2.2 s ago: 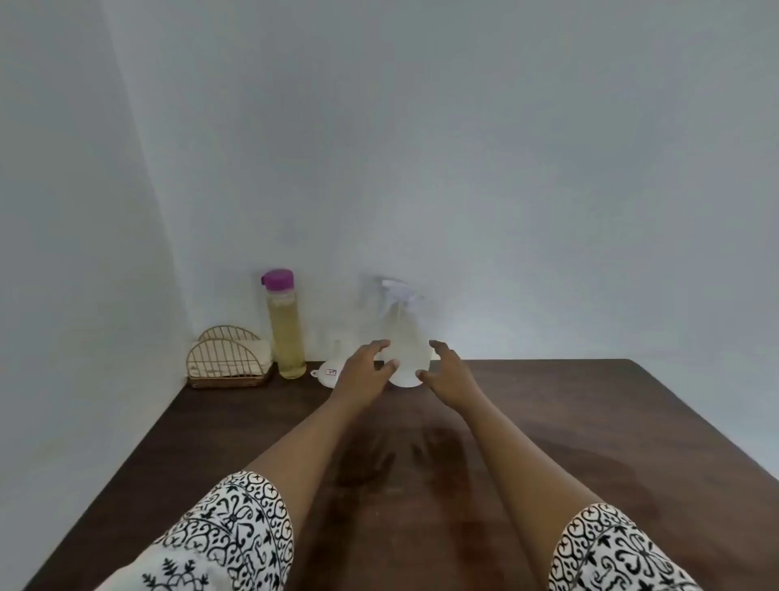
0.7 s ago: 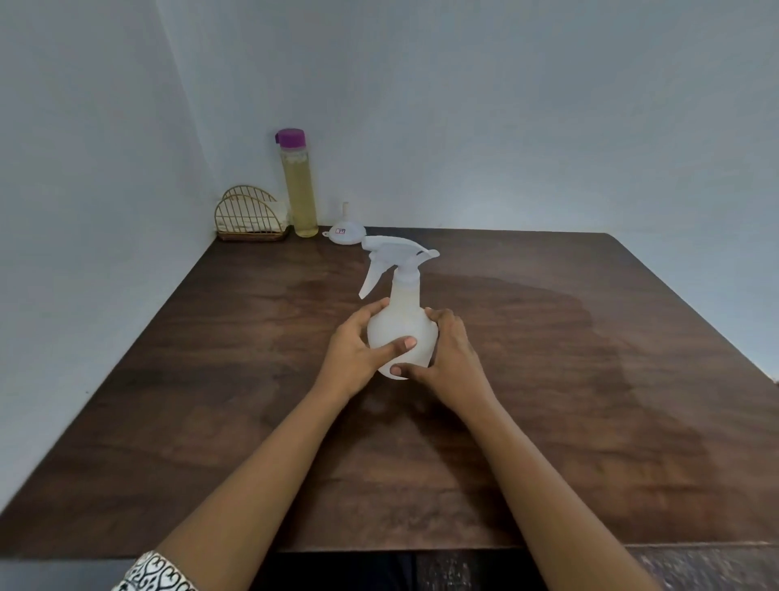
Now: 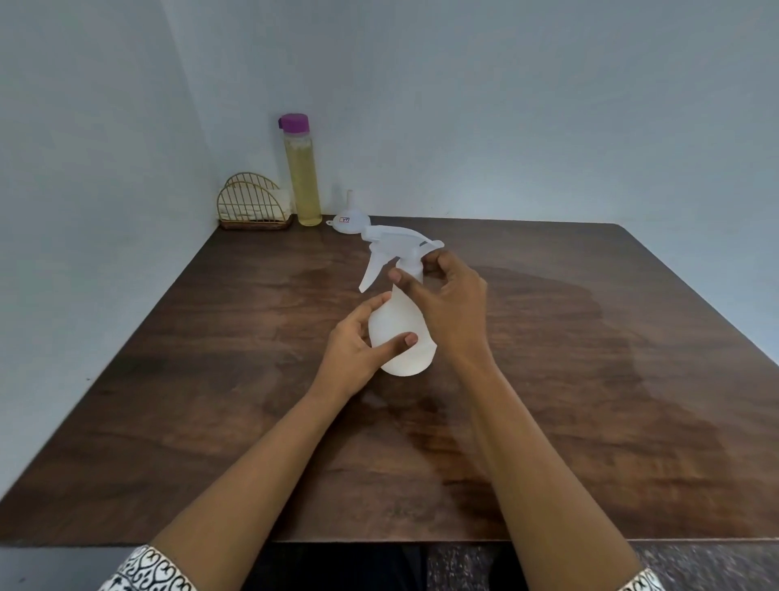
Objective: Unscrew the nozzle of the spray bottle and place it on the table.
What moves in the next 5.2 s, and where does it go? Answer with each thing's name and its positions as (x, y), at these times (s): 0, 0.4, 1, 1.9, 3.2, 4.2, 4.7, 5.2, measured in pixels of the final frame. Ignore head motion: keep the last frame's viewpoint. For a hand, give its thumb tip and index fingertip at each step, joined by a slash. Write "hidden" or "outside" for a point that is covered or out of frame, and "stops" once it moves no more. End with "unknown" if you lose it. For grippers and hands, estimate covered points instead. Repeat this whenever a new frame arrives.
white spray nozzle with tube: (403, 245) (409, 252) (410, 250) (410, 250) (412, 257) (468, 141) (596, 85) (626, 90)
right hand: (391, 268)/(410, 263) (412, 274)/(393, 252) (410, 273)/(410, 261) (388, 274)/(425, 262) (408, 279)/(407, 256) (447, 174)/(451, 156) (549, 89)/(540, 103) (586, 82)/(576, 91)

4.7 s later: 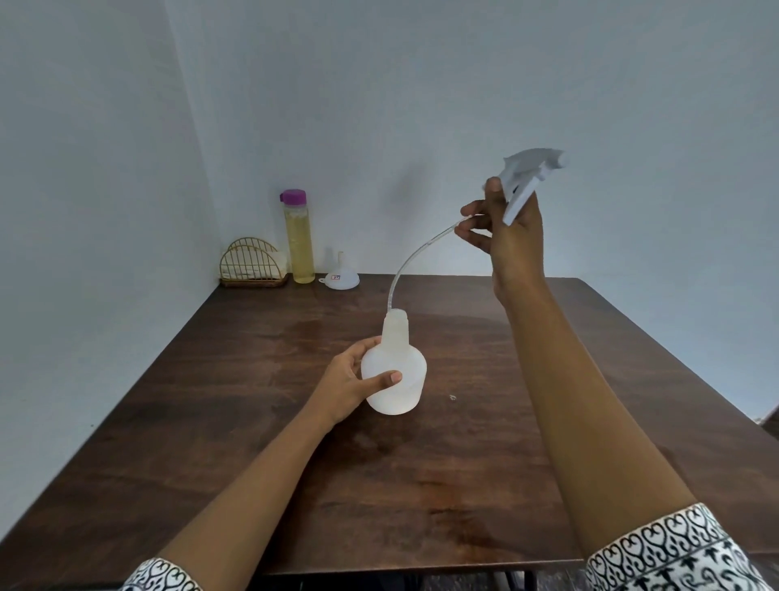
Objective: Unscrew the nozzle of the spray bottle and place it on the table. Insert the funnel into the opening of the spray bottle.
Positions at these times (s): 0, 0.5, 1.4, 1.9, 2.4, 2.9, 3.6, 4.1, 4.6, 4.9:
white spray nozzle with tube: (523, 174) (547, 177) (495, 278) (468, 350) (468, 356) stops
white plastic funnel: (341, 277) (341, 277) (341, 277) (341, 277) (341, 277) (341, 277) (332, 280) (346, 274) (350, 233) (379, 244)
left hand: (401, 374)/(385, 337) (400, 374)/(384, 338) (400, 374)/(385, 338) (407, 374)/(385, 339) (399, 380)/(383, 338) (333, 330)/(315, 319) (320, 324)/(307, 310) (318, 294)/(320, 304) (334, 218)/(355, 247) (370, 246)/(369, 219)
right hand: (489, 177)/(486, 185) (517, 171)/(513, 176) (484, 300)/(498, 305) (470, 369)/(488, 370) (465, 376)/(491, 370) (393, 307)/(408, 298) (326, 273)/(336, 262) (347, 270)/(347, 255) (362, 285)/(353, 254) (396, 237)/(408, 213)

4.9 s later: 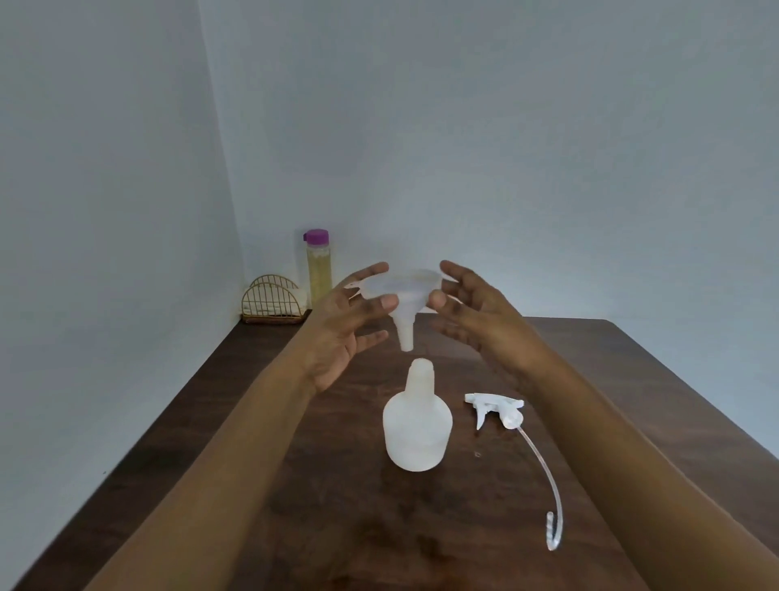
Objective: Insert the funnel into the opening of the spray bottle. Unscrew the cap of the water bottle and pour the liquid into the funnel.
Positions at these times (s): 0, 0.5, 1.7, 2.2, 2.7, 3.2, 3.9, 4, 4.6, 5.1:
white plastic funnel: (403, 296) (423, 316) (418, 343) stops
tall clear water bottle: (320, 275) (320, 275) (320, 275) (320, 275) (317, 279) (313, 300) (322, 420) (330, 435) (348, 495) (342, 449)
purple bottle cap: (316, 236) (316, 236) (316, 236) (316, 236) (311, 238) (307, 253) (313, 349) (322, 362) (325, 370) (339, 372)
left hand: (396, 302)/(393, 270) (422, 337)/(412, 294) (389, 331)/(375, 302) (261, 375)/(250, 359) (269, 369)/(259, 350) (269, 371)/(257, 355) (343, 390)/(328, 356) (352, 405)/(337, 368) (350, 401)/(346, 387) (380, 418)/(358, 391)
right hand: (423, 293)/(433, 263) (433, 340)/(433, 300) (463, 304)/(487, 276) (284, 359)/(294, 348) (300, 287)/(331, 276) (297, 309)/(322, 298) (305, 443)/(328, 410) (313, 465)/(333, 425) (304, 366)/(321, 336) (365, 362)/(379, 310)

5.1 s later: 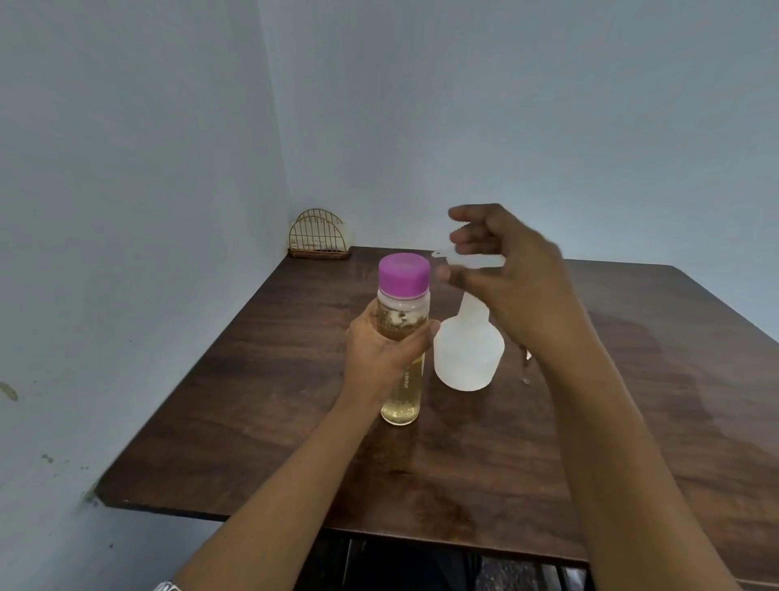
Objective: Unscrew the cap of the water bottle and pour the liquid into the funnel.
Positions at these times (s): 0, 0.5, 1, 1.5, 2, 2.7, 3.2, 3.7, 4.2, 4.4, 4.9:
tall clear water bottle: (402, 355) (403, 358) (402, 359) (404, 359) (403, 358) (406, 357) (412, 351) (444, 347) (454, 346) (458, 345) (443, 342)
purple bottle cap: (404, 274) (406, 274) (406, 276) (407, 273) (405, 273) (409, 273) (443, 242) (573, 337) (610, 375) stops
left hand: (439, 328)/(415, 305) (439, 328)/(420, 305) (440, 328)/(417, 304) (439, 328)/(419, 307) (435, 330)/(421, 309) (443, 329)/(421, 310) (446, 328)/(422, 298) (471, 330)/(443, 301) (480, 330)/(446, 304) (481, 333)/(441, 296) (389, 271)/(400, 282)
right hand: (433, 264)/(447, 212) (410, 280)/(373, 231) (411, 294)/(364, 239) (396, 299)/(360, 225) (402, 287)/(365, 223) (357, 265)/(428, 256) (441, 282)/(411, 224) (558, 366)/(567, 323) (588, 381)/(608, 357) (603, 332)/(618, 307) (394, 357)/(434, 306)

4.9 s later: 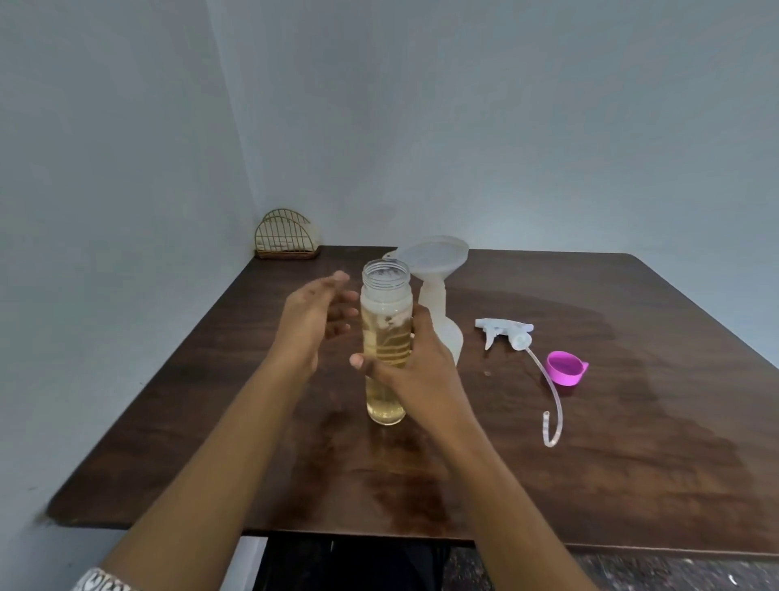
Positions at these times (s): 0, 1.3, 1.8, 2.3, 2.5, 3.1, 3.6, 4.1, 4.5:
tall clear water bottle: (387, 344) (529, 242) (513, 255) (513, 246) (514, 243) (519, 235) stops
left hand: (344, 273)/(357, 283) (399, 243)/(401, 244) (403, 242)/(405, 238) stops
right hand: (346, 359)/(386, 306) (500, 250)/(521, 214) (505, 280)/(503, 236) (510, 273)/(495, 222) (512, 269)/(495, 219) (517, 258)/(500, 211) (516, 252)/(495, 209) (514, 249)/(493, 203) (517, 248)/(492, 202)

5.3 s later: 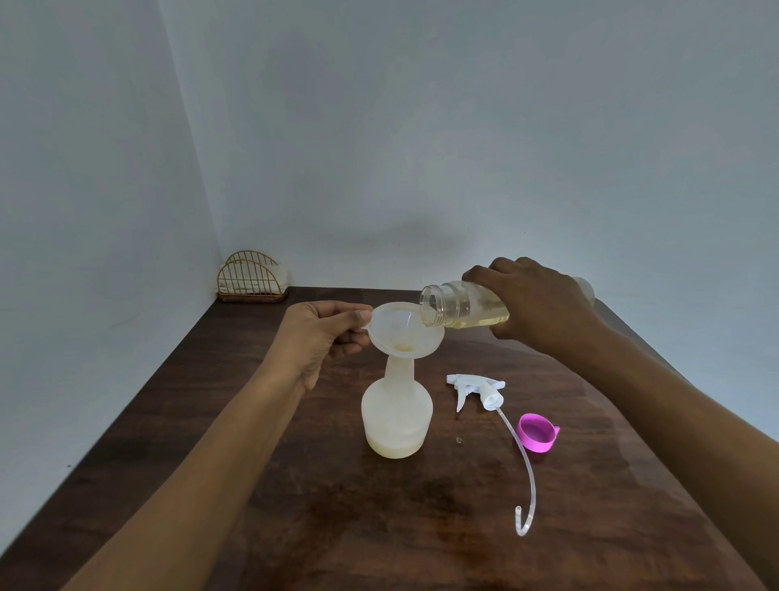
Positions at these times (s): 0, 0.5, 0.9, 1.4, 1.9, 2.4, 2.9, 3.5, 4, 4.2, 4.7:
tall clear water bottle: (492, 302) (493, 301) (493, 300) (492, 297) (492, 295) (493, 293) (492, 291) (490, 289) (488, 286) (491, 292) (496, 348)
right hand: (489, 320)/(463, 274) (491, 318)/(465, 270) (490, 316)/(464, 268) (489, 313)/(461, 264) (490, 310)/(461, 262) (491, 309)/(463, 259) (490, 308)/(463, 257) (490, 303)/(460, 255) (488, 302)/(457, 254) (483, 312)/(458, 258) (473, 363)/(477, 324)

